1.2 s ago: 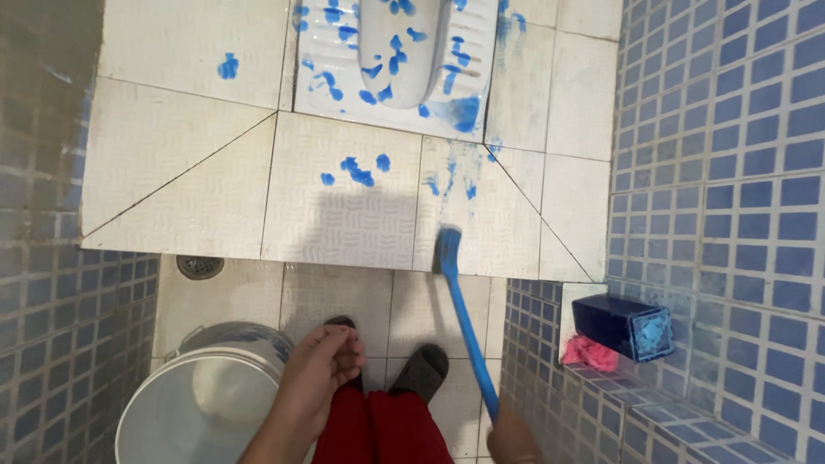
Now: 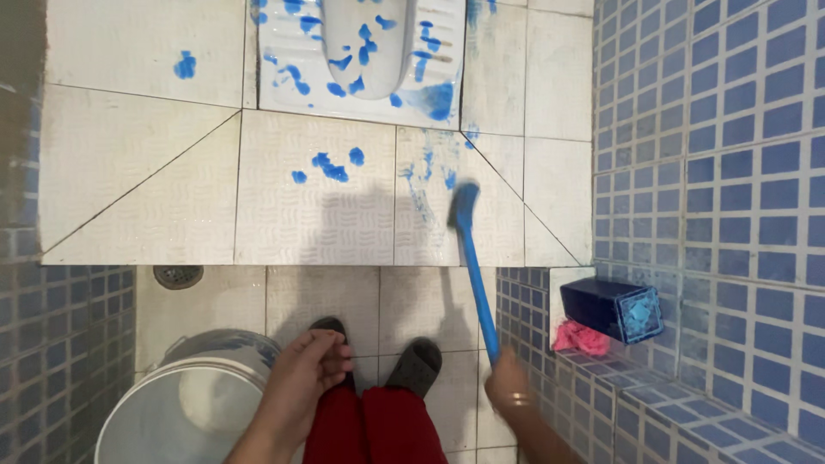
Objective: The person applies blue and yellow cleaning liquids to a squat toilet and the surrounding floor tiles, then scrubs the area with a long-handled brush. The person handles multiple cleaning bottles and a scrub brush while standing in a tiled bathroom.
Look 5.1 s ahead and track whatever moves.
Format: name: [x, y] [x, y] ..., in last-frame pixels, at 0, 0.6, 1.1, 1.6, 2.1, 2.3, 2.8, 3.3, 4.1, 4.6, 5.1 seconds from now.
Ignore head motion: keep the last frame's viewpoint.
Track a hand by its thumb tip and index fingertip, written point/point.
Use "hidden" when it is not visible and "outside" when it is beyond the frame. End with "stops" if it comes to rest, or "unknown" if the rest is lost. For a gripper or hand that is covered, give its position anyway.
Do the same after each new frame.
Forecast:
blue long-handled scrub brush: [478, 294] [547, 334] [517, 323] [433, 291] [453, 262] [461, 254] [490, 253] [486, 251] [478, 250] [490, 241] [487, 253]
left hand: [328, 332]/[342, 339] [365, 319]/[376, 327] [383, 313]/[391, 323] [435, 311]/[427, 291] [447, 271]/[434, 268] [450, 258]/[436, 261] [479, 256]/[465, 261] [480, 254]/[461, 262] [463, 255]/[460, 254] [473, 249]/[477, 249] [478, 260]/[476, 258]
right hand: [500, 370]/[503, 354] [541, 408]/[545, 400] [498, 389]/[507, 389] [397, 320]/[412, 308] [486, 372]/[479, 377] [502, 363]/[497, 368] [486, 370]/[483, 381] [474, 378]/[473, 393] [483, 369]/[485, 386] [474, 357]/[476, 375] [467, 331]/[464, 344]

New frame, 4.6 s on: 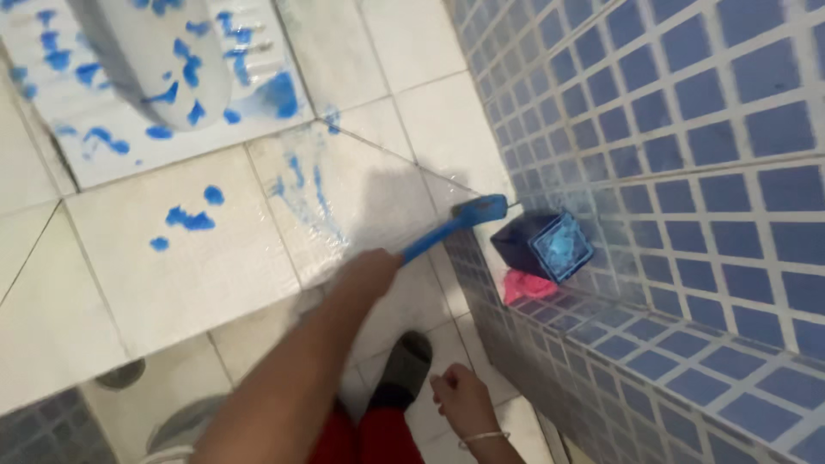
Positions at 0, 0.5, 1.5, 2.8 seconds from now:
blue long-handled scrub brush: [404, 256] [407, 269] [462, 285] [486, 284]
left hand: [388, 273]/[396, 270] [399, 282]/[400, 279] [327, 302]/[320, 304] [248, 385]/[248, 382]
right hand: [435, 385]/[446, 402] [416, 362]/[421, 376] [451, 300]/[440, 313] [479, 304]/[469, 314]

